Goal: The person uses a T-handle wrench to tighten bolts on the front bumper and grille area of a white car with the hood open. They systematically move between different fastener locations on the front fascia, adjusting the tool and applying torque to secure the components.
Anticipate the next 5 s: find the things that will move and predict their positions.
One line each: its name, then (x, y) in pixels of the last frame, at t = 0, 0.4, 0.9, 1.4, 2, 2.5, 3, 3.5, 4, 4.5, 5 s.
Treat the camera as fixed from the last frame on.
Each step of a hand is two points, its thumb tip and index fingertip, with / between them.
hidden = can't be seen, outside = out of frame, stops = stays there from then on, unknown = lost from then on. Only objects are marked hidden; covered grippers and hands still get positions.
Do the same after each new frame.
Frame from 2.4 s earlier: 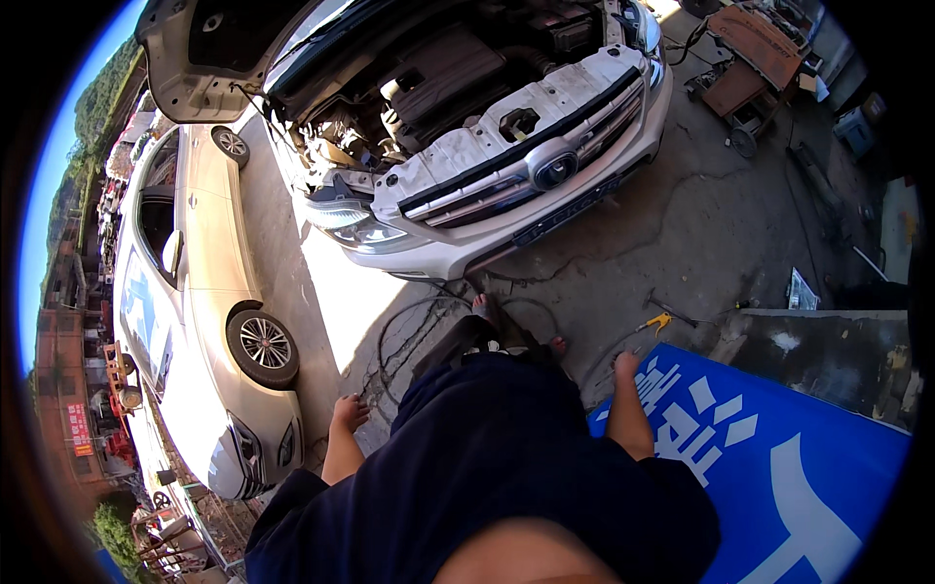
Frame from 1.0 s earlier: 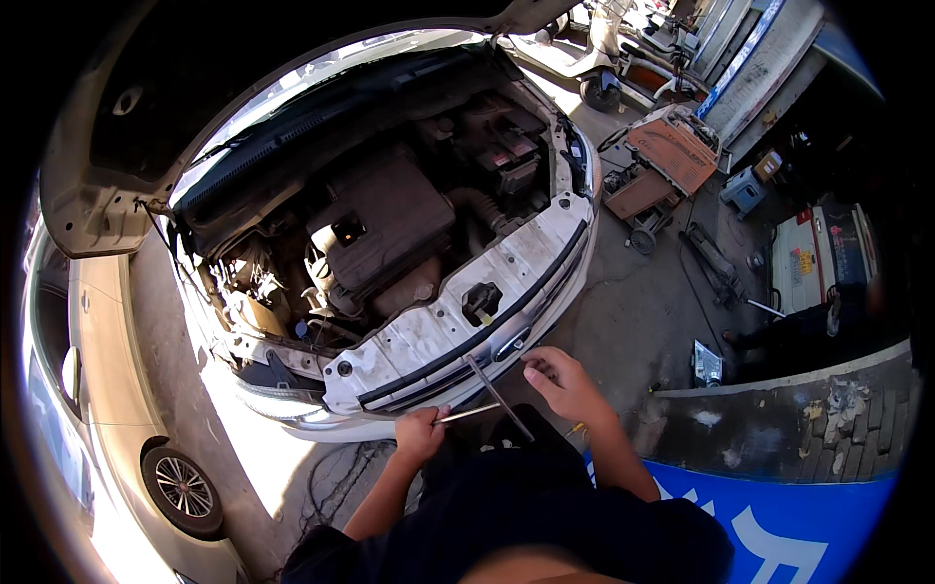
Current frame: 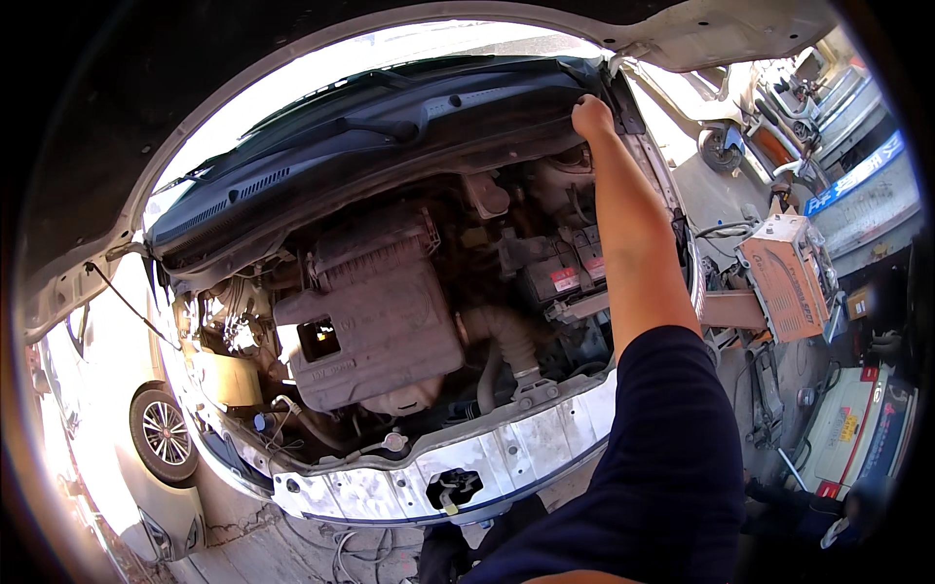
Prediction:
metal T-handle socket wrench: outside outside (328, 574) (330, 572) (332, 567) (330, 566) (336, 570) (331, 557) (330, 547) (341, 534) (351, 507)
left hand: outside outside (349, 576)/outside (348, 574)/outside (350, 568)/(373, 583) (381, 581)/(373, 574) (387, 582)/(383, 576) (351, 563)/(372, 581) (358, 550)/(378, 570) (378, 541)/(397, 565) (368, 510)/(387, 485)
right hand: (575, 104)/(581, 100) (574, 97)/(578, 96) (540, 117)/(548, 107) (582, 87)/(568, 89) (529, 120)/(540, 117) (607, 95)/(598, 96) (586, 101)/(587, 100) (577, 99)/(578, 105) (652, 193)/(645, 194) (633, 308)/(626, 313) (405, 538)/(401, 530)

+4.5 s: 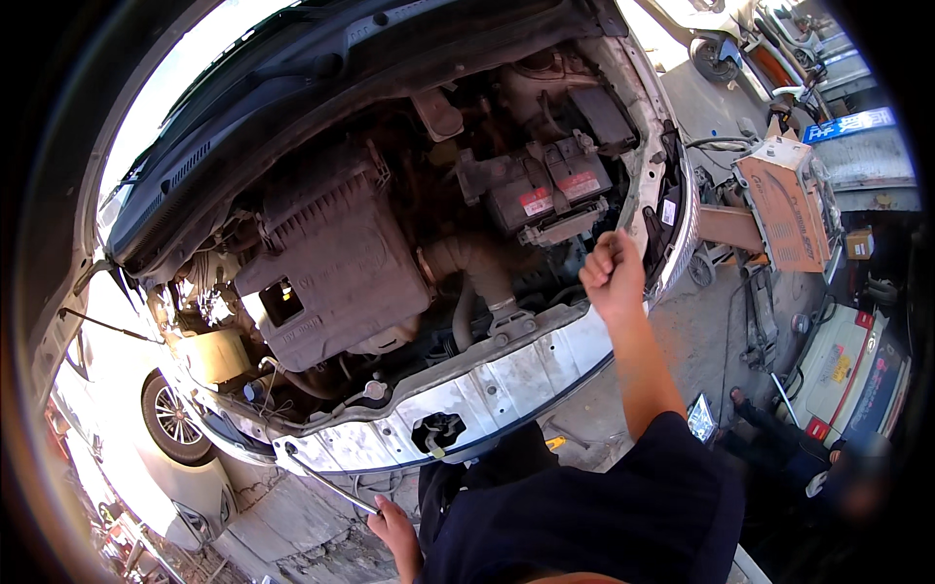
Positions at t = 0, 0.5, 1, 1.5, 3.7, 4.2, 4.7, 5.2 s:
metal T-handle socket wrench: (339, 492) (338, 473) (373, 525) (409, 573) (418, 541) (362, 565) stops
small dark fastener: hidden hidden hidden outside (515, 507) (510, 385) (510, 376) (509, 374)
left hand: (373, 493)/(394, 514) (354, 474)/(368, 444) (385, 518)/(407, 519) (426, 573)/(438, 580) (443, 553)/(450, 549) (371, 556)/(378, 553) stops
right hand: (616, 237)/(607, 243) (391, 497)/(388, 488) (408, 555)/(399, 542) outside (515, 510)/(517, 507) (513, 393)/(515, 382) (515, 384)/(513, 375) (515, 383)/(514, 373)

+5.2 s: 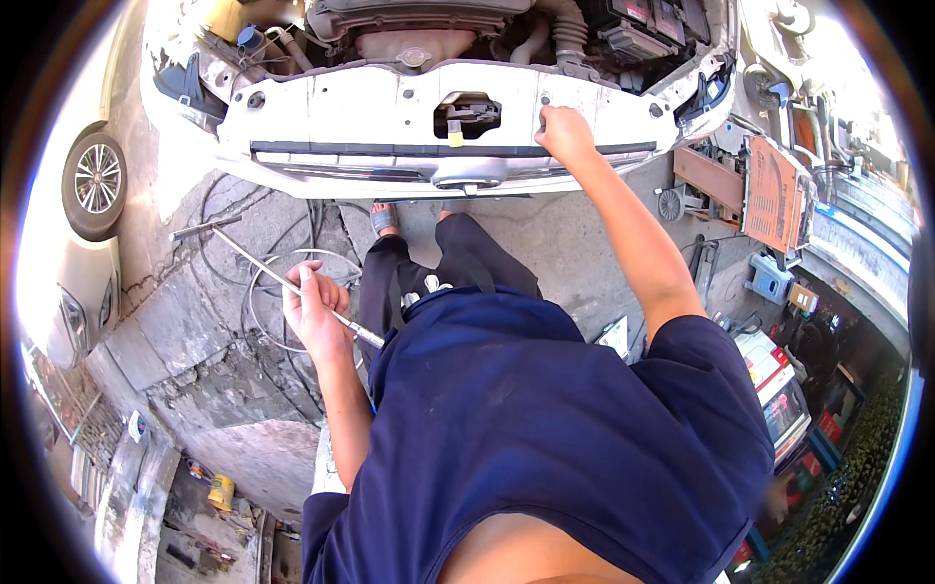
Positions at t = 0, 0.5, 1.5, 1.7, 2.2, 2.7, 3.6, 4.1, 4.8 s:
metal T-handle socket wrench: (285, 283) (331, 210) (564, 180) (574, 180) (573, 179) (433, 185) (424, 193) (464, 265) (312, 433)
left hand: (302, 268)/(315, 264) (387, 227)/(391, 237) (367, 186)/(359, 204) (378, 190)/(369, 209) (389, 186)/(389, 201) (407, 136)/(428, 146) (449, 189)/(470, 192) (497, 270)/(497, 275) (364, 431)/(374, 421)
right hand: (543, 134)/(546, 124) (520, 166)/(509, 158) (567, 184)/(560, 194) (569, 183)/(559, 192) (569, 183)/(558, 195) (487, 230)/(481, 201) (458, 237)/(463, 221) (505, 318)/(519, 315) (375, 472)/(389, 488)

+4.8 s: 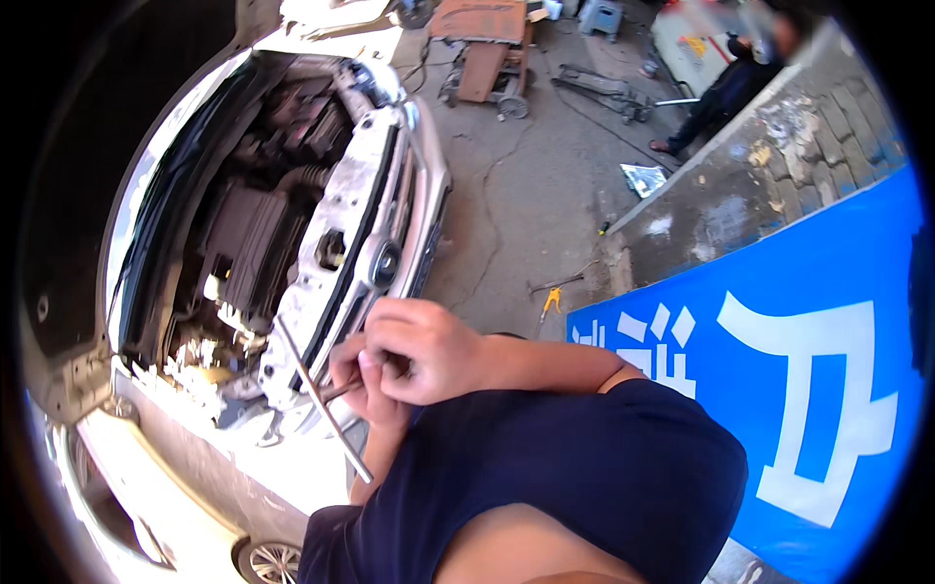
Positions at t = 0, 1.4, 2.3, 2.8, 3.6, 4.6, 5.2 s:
metal T-handle socket wrench: (339, 390) outside (381, 561) (369, 547) (383, 514) (364, 510) (408, 535)
small dark fastener: hidden (374, 580) (394, 545) (394, 524) (412, 486) (300, 320) (299, 318)
left hand: (363, 357)/(368, 348) (367, 579)/(365, 574) (351, 543)/(355, 543) (394, 526)/(386, 517) (411, 492)/(401, 483) (367, 507)/(377, 509) (407, 527)/(419, 526)
right hand: (384, 367)/(384, 357) outside (399, 549)/(391, 536) (404, 531)/(393, 524) (419, 490)/(412, 485) (305, 328)/(303, 321) (303, 320)/(300, 316)

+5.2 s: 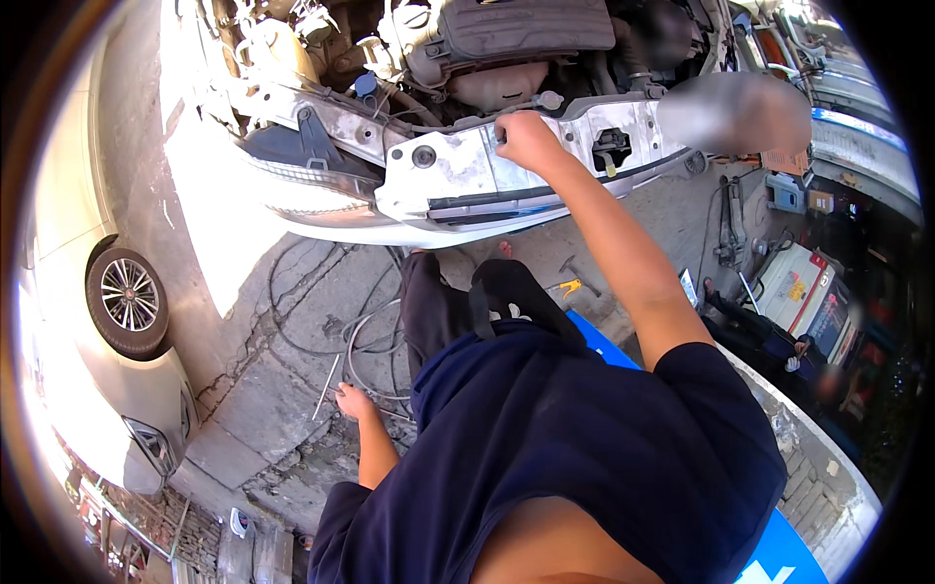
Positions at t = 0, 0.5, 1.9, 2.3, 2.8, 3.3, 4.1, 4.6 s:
metal T-handle socket wrench: (332, 388) (303, 340) (269, 375) (259, 364) (273, 339) stops
left hand: (339, 382)/(347, 385) (313, 333)/(318, 339) (272, 378)/(277, 379) (264, 362)/(267, 363) (285, 349)/(286, 352) (293, 360)/(292, 357) (290, 341)/(289, 350) (288, 342)/(289, 350)
right hand: (503, 144)/(502, 135) (470, 134)/(469, 128) (501, 411)/(501, 412) (484, 403)/(485, 400) (471, 417)/(471, 419) (470, 437)/(472, 438) (468, 451)/(471, 451) (466, 456)/(464, 458)

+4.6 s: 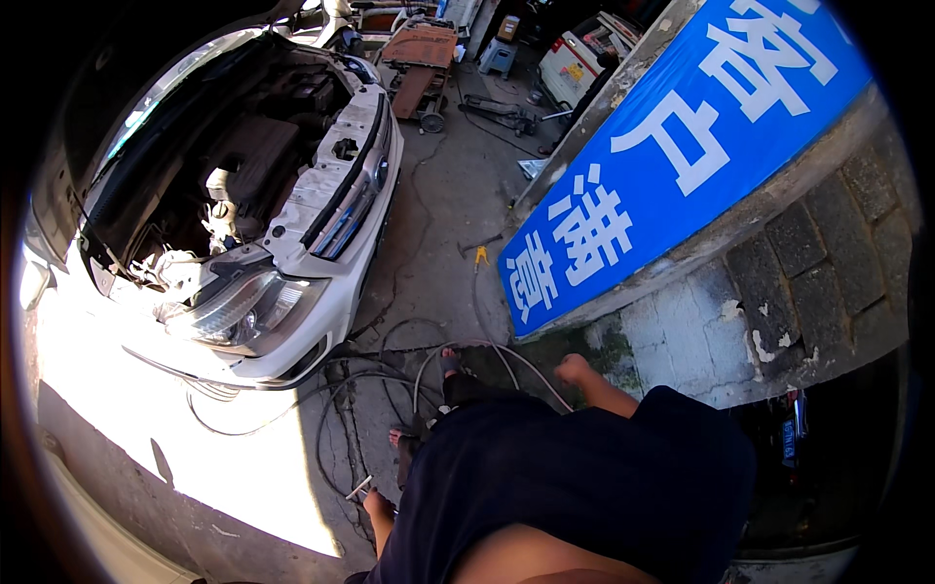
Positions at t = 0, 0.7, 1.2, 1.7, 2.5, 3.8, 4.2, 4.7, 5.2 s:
metal T-handle socket wrench: (365, 491) (366, 494) (369, 488) (377, 513) (445, 519) (407, 447) (238, 288) (342, 191) (341, 204)
left hand: (372, 484)/(380, 489) (374, 484)/(382, 488) (374, 483)/(380, 487) (379, 504)/(387, 511) (440, 502)/(439, 506) (401, 437)/(413, 439) (207, 302)/(228, 306) (308, 240)/(313, 257) (261, 282)/(273, 292)
right hand: (558, 373)/(561, 377) (551, 367)/(555, 367) (553, 362)/(558, 365) (537, 345)/(538, 343) (302, 202)/(300, 200) (312, 201)/(306, 201) (290, 251)/(280, 244) (358, 194)/(371, 213) (358, 206)/(375, 220)

